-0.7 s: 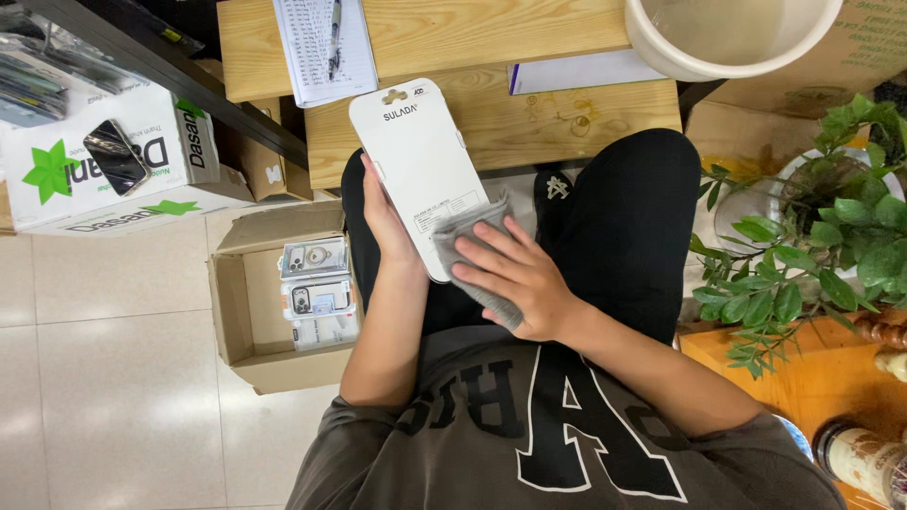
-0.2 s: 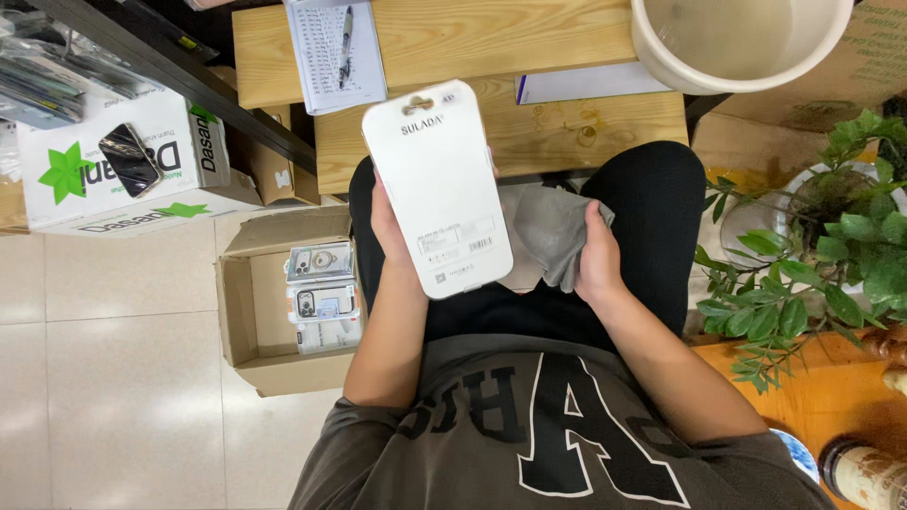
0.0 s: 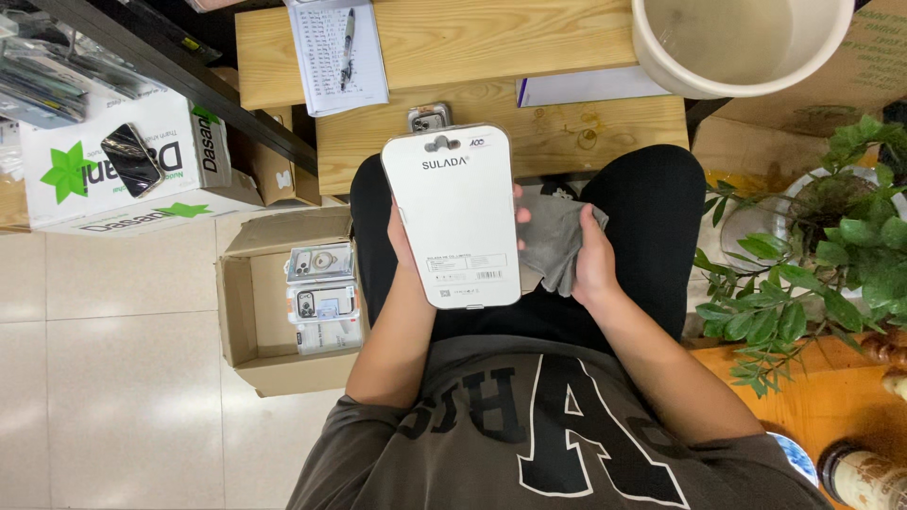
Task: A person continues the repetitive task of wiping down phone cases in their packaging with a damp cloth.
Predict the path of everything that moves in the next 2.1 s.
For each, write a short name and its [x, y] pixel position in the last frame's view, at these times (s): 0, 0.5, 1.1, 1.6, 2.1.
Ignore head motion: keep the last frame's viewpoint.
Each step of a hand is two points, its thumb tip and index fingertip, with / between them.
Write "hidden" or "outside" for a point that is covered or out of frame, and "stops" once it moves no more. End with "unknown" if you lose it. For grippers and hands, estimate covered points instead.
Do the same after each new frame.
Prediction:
packaged SULADA phone case: [453, 217] [460, 212] [456, 199] [469, 185] [557, 170]
gray cleaning cloth: [554, 238] [555, 245] [554, 243] [495, 296] [596, 286]
left hand: [392, 181]/[452, 152] [404, 187]/[483, 152] [404, 182]/[474, 145] [483, 188]/[410, 148] [455, 201]/[414, 157]
right hand: [587, 208]/[564, 208] [582, 210]/[560, 214] [586, 211]/[573, 212] [503, 276]/[474, 271] [638, 206]/[584, 251]

